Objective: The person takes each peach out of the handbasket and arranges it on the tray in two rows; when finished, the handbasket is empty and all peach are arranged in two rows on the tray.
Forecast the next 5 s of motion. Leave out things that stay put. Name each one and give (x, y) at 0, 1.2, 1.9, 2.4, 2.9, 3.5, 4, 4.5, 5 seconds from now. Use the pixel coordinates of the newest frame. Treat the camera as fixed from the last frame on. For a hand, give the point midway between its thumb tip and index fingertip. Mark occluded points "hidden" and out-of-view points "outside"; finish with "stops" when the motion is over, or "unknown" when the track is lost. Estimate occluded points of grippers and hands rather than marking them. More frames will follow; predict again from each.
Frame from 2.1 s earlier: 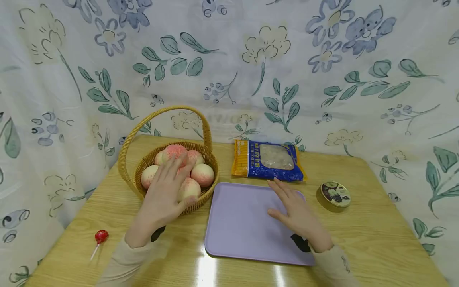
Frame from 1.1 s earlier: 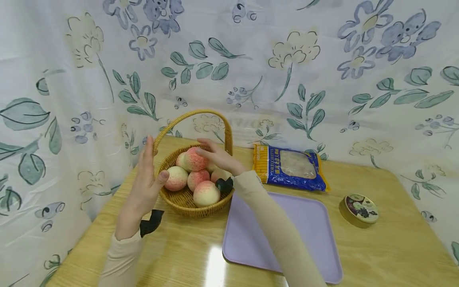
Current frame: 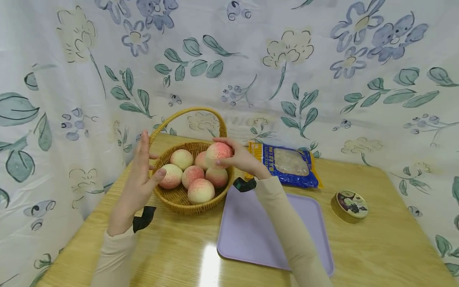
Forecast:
pink and cream peach: (219, 155) (243, 191) stops
pink and cream peach: (201, 192) (201, 192) (201, 192) (201, 192) (201, 188) (254, 171) (267, 187) (268, 193) (266, 195)
right hand: (209, 150) (232, 187) (227, 165) (191, 183) (189, 183) (247, 162) (259, 178) (259, 185) (256, 187)

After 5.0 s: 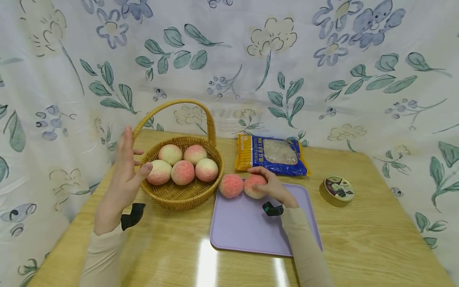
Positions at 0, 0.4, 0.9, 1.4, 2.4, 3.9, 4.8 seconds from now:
pink and cream peach: (183, 172) (183, 172) (183, 172) (183, 172) (183, 174) (282, 176) (283, 185)
right hand: (245, 179) (239, 156) (185, 153) (174, 157) (169, 173) (274, 164) (270, 177)

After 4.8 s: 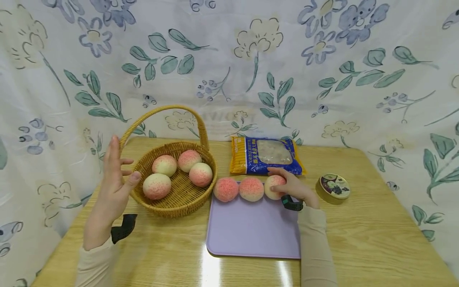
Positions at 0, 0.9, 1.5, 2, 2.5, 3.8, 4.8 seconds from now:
pink and cream peach: (157, 187) (157, 187) (157, 187) (157, 187) (157, 187) (184, 160) (309, 176)
right hand: (264, 179) (276, 173) (256, 156) (189, 156) (145, 168) (179, 154) (300, 168)

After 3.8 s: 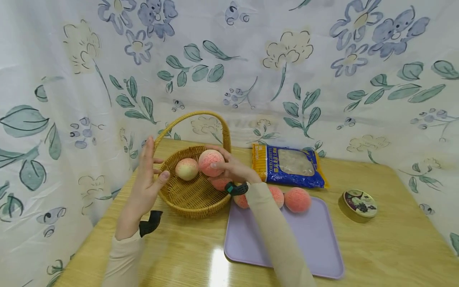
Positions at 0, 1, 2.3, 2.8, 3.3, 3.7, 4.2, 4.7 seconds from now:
pink and cream peach: (211, 163) (333, 188) (323, 201) stops
pink and cream peach: (221, 179) (221, 179) (221, 179) (221, 179) (221, 179) (221, 179) (209, 183) (206, 175)
right hand: (204, 156) (324, 179) (329, 183) (306, 166) (221, 160) (209, 162) (195, 184) (196, 166)

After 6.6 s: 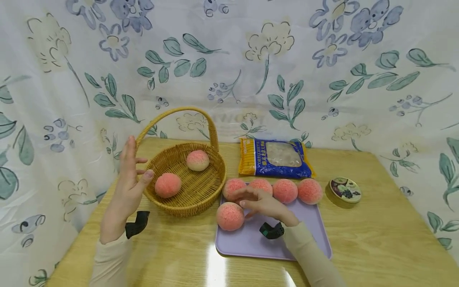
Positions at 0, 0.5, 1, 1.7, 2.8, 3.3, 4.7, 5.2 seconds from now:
pink and cream peach: (168, 185) (168, 185) (168, 185) (163, 189) (224, 165) (256, 195) (256, 214) (256, 214)
right hand: (230, 199) (200, 169) (158, 174) (151, 189) (216, 157) (248, 182) (256, 186) (219, 150)

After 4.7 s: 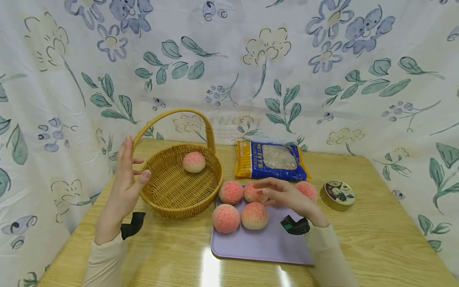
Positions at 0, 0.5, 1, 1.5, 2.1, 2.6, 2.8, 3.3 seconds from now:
pink and cream peach: (194, 162) (194, 162) (194, 162) (188, 164) (181, 166) (201, 163) (222, 169) (272, 195)
right hand: (253, 188) (216, 152) (187, 146) (178, 155) (168, 161) (190, 156) (210, 163) (261, 187)

